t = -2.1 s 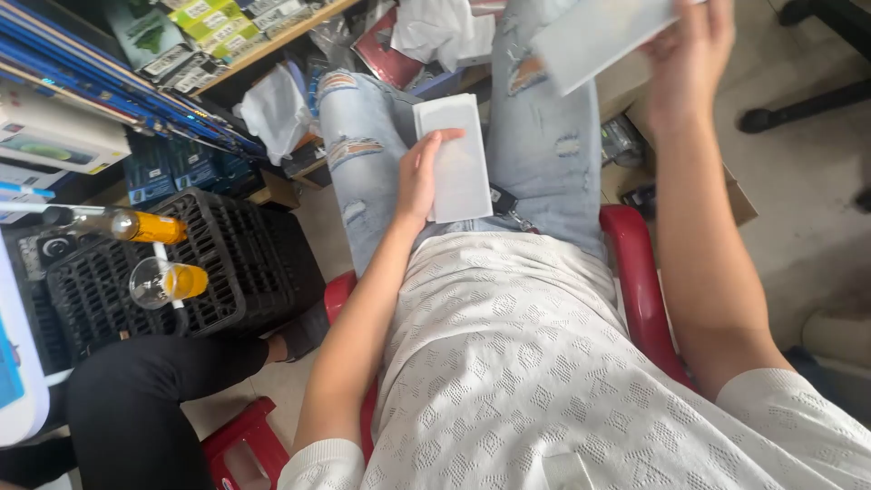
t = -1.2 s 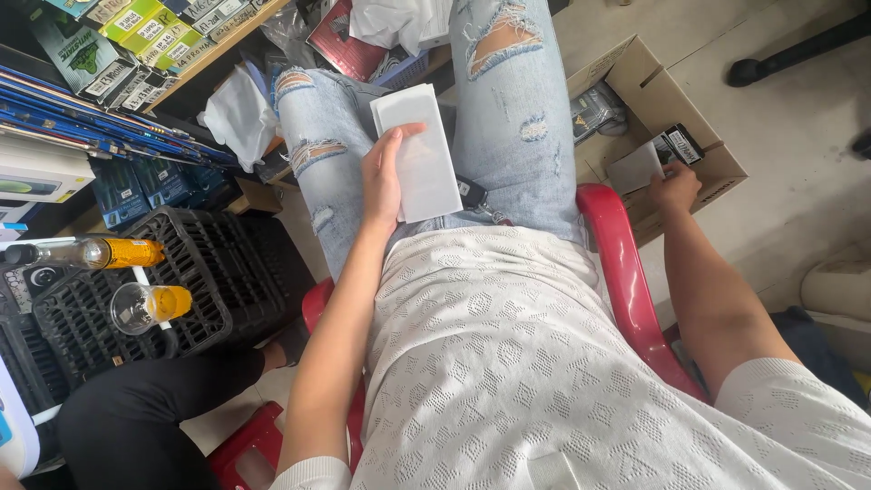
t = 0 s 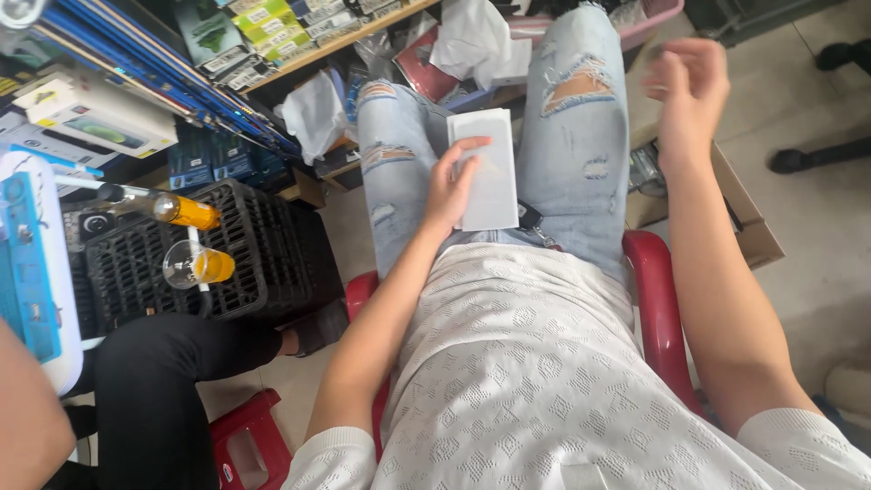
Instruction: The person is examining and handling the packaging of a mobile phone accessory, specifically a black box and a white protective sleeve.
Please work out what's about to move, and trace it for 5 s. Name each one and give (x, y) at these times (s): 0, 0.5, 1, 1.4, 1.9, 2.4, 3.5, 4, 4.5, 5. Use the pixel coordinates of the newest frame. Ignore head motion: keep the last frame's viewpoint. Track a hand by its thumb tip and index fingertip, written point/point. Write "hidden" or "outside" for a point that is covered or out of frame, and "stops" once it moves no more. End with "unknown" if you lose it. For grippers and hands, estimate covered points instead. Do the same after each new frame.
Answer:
stack of white sleeves: (485, 170) (461, 155) (462, 137) (466, 136) (467, 134) (461, 132) (476, 185) stops
black screen protector with gold print: hidden hidden hidden hidden hidden (518, 85) (508, 98) (503, 95) (513, 101) (513, 99)
left hand: (475, 158)/(488, 144) (488, 151)/(477, 122) (487, 149)/(490, 144) (503, 158)/(500, 157) (506, 162)/(500, 167) (487, 154)/(493, 153) (480, 150)/(487, 162) (482, 143)/(490, 163) stops
right hand: (668, 60)/(669, 53) (523, 106)/(517, 94) (525, 91)/(516, 102) (518, 102)/(520, 117) (514, 117)/(515, 123) (532, 93)/(534, 106) (524, 98)/(522, 54) (499, 126)/(472, 111) (501, 120)/(489, 79) (490, 138)/(464, 133)

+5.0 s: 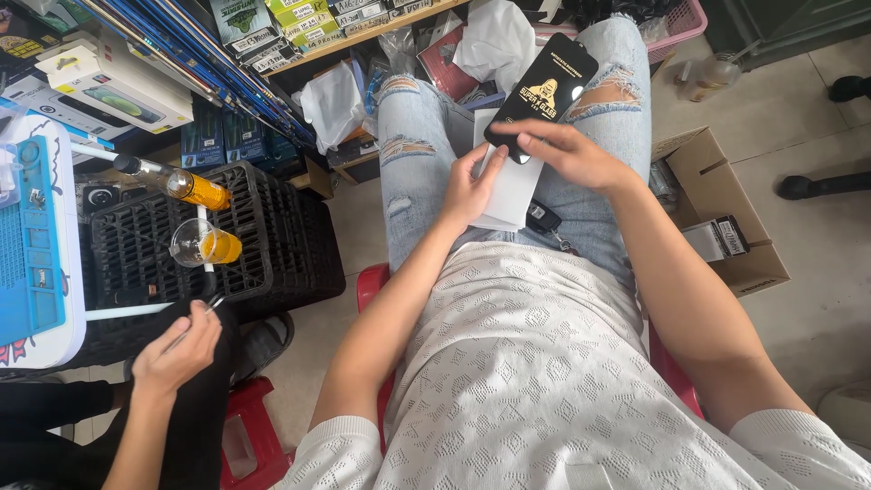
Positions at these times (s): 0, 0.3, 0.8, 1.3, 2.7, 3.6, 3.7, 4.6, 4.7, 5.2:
black screen protector with gold print: (542, 98) (544, 103) (534, 94) (528, 92) (518, 85) (533, 94) (538, 96) (539, 98) (535, 97) (519, 90)
left hand: (509, 144)/(510, 168) (504, 152)/(512, 163) (498, 146)/(508, 148) (494, 143)/(501, 151) (493, 139)/(502, 154) (497, 147)/(507, 146) (500, 148)/(510, 151) (506, 138)/(514, 160) (504, 139)/(508, 164) (488, 143)/(482, 137)
right hand: (516, 135)/(490, 128) (565, 85)/(574, 41) (515, 150)/(489, 135) (548, 101)/(543, 59) (519, 153)/(504, 150) (512, 163)/(485, 136) (517, 147)/(492, 134) (512, 140)/(487, 135) (533, 112)/(508, 104) (518, 145)/(494, 120)

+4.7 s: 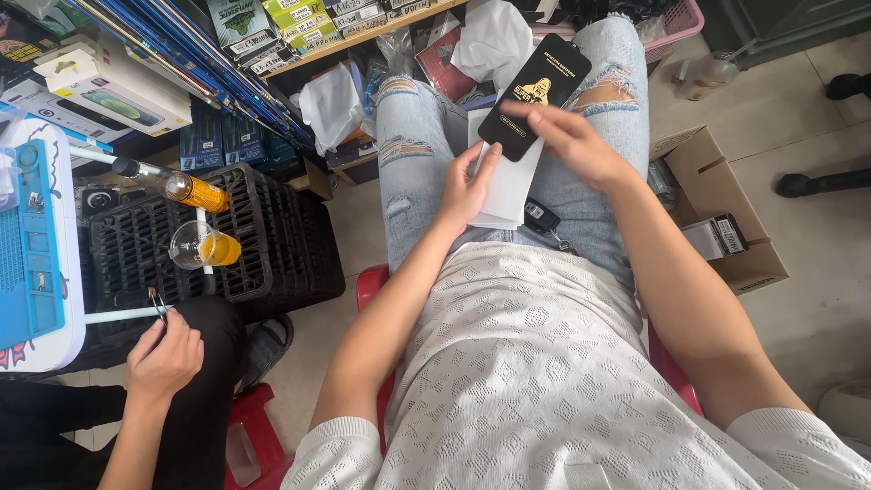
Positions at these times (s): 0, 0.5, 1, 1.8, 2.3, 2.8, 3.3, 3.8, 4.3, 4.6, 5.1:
stack of white sleeves: (495, 184) (491, 179) (493, 179) (479, 140) (477, 137) (481, 135) (480, 135) (475, 129) (491, 164) stops
white protective sleeve: (509, 177) (501, 174) (506, 174) (504, 177) (507, 177) (509, 180) (509, 180) (502, 177) (628, 72) (766, 137) (684, 245)
black screen protector with gold print: (533, 97) (517, 89) (528, 93) (553, 82) (553, 74) (544, 88) (532, 112) hidden hidden hidden hidden
left hand: (502, 138)/(506, 164) (486, 142)/(481, 137) (494, 144)/(503, 155) (490, 143)/(500, 163) (496, 145)/(508, 147) (497, 147)/(511, 148) (498, 147)/(511, 149) (492, 138)/(505, 150) (471, 136)/(502, 143) (474, 137)/(505, 146) (480, 138)/(507, 147)
right hand: (531, 111)/(507, 103) (516, 144)/(492, 119) (566, 84)/(603, 32) (570, 85)/(568, 66) (566, 83)/(566, 65) (558, 94)/(557, 88) (555, 96)/(555, 64) (518, 136)/(513, 125) (672, 54)/(675, 49) (815, 152)/(815, 158) (707, 247)/(714, 247)

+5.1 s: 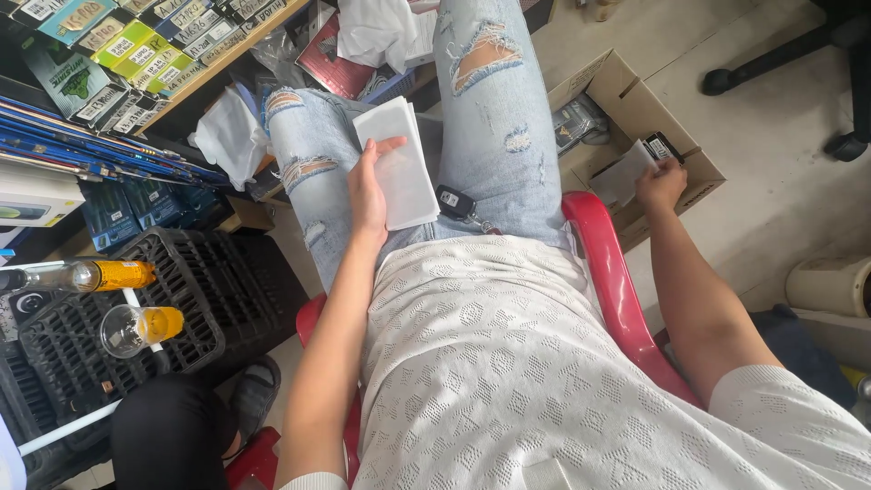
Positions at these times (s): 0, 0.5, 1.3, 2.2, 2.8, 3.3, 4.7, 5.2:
stack of white sleeves: (399, 165) (398, 165) (398, 161) (402, 163) (410, 167) (417, 164) (409, 183) (405, 187)
white protective sleeve: (625, 174) (626, 176) hidden (642, 189) stops
black screen protector with gold print: hidden hidden hidden hidden hidden (438, 75) (415, 96) (403, 85)
left hand: (370, 140)/(405, 138) (369, 140)/(405, 140) (384, 152)/(398, 135) (394, 138)/(380, 120) (409, 154)/(418, 148) (418, 158)/(424, 151) (400, 142)/(411, 166) (391, 142)/(405, 162)
right hand: (649, 168)/(655, 166) (639, 188)/(644, 181) (519, 18)/(508, 13) (423, 82)/(420, 68) (417, 98)/(416, 108) (446, 45)/(442, 56) (425, 71)/(420, 4) (395, 155)/(369, 144)

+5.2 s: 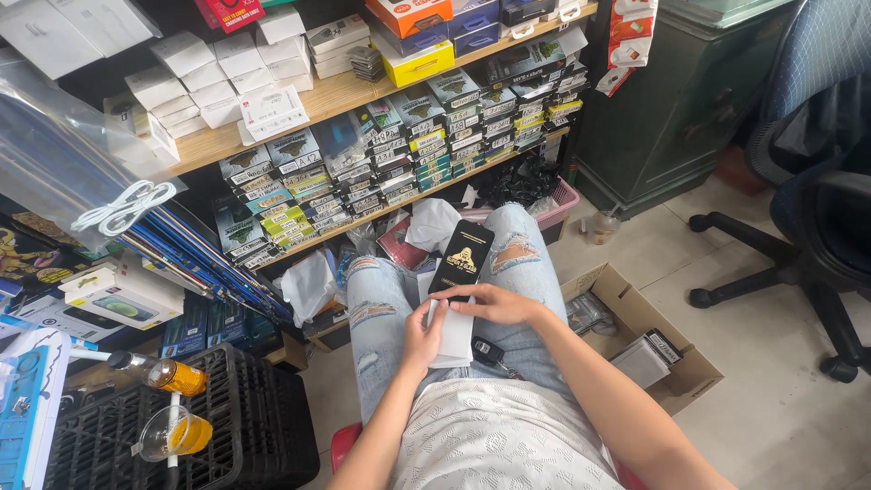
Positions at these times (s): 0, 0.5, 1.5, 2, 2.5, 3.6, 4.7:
black screen protector with gold print: (461, 261) (463, 267) (452, 259) (461, 267) (446, 258) (441, 257) (433, 254)
left hand: (447, 296)/(454, 312) (449, 294)/(454, 315) (436, 298)/(444, 304) (447, 298)/(452, 314) (437, 298)/(445, 306) (431, 296)/(440, 303) (426, 291)/(436, 299)
right hand: (449, 304)/(431, 295) (464, 267)/(458, 235) (446, 299)/(429, 282) (468, 258)/(464, 227) (446, 306)/(430, 293) stops

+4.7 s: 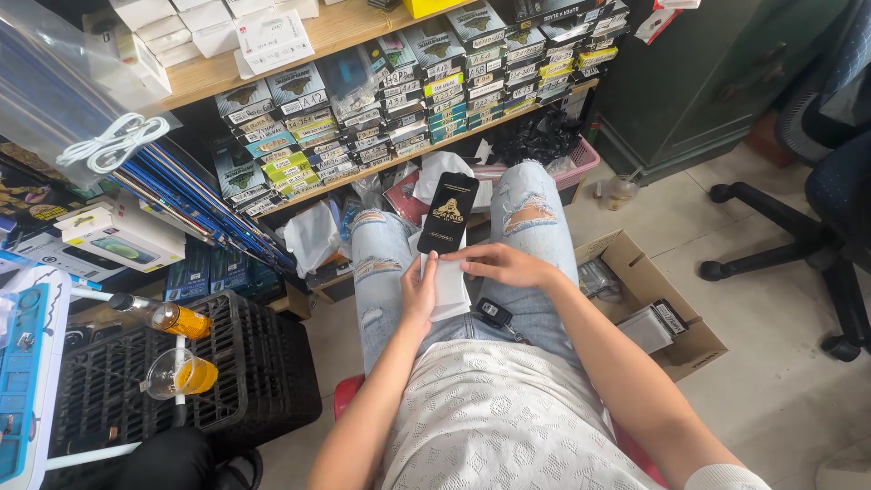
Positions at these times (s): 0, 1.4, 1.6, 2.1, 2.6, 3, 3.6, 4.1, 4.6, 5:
stack of white sleeves: (446, 283) (462, 293) (460, 292) (460, 290) (458, 290) (455, 287) (452, 284) (456, 286) (461, 289) (459, 293)
black screen protector with gold print: (448, 214) (481, 230) (476, 227) (476, 225) (474, 225) (465, 221) (459, 220) (462, 221) (472, 221) (467, 231)
left hand: (437, 252)/(447, 261) (461, 258)/(463, 280) (457, 254)/(460, 276) (458, 257)/(465, 274) (454, 256)/(459, 275) (450, 256)/(456, 271) (445, 254)/(453, 268) (449, 253)/(456, 265) (458, 255)/(463, 272) (444, 251)/(463, 263)
right hand: (458, 266)/(441, 260) (490, 217)/(494, 180) (473, 230)/(469, 194) (462, 262)/(442, 252) (484, 221)/(481, 188) (463, 254)/(446, 249) (460, 247)/(444, 228) (479, 229)/(465, 216) (482, 225)/(475, 218) (478, 232)/(473, 230)

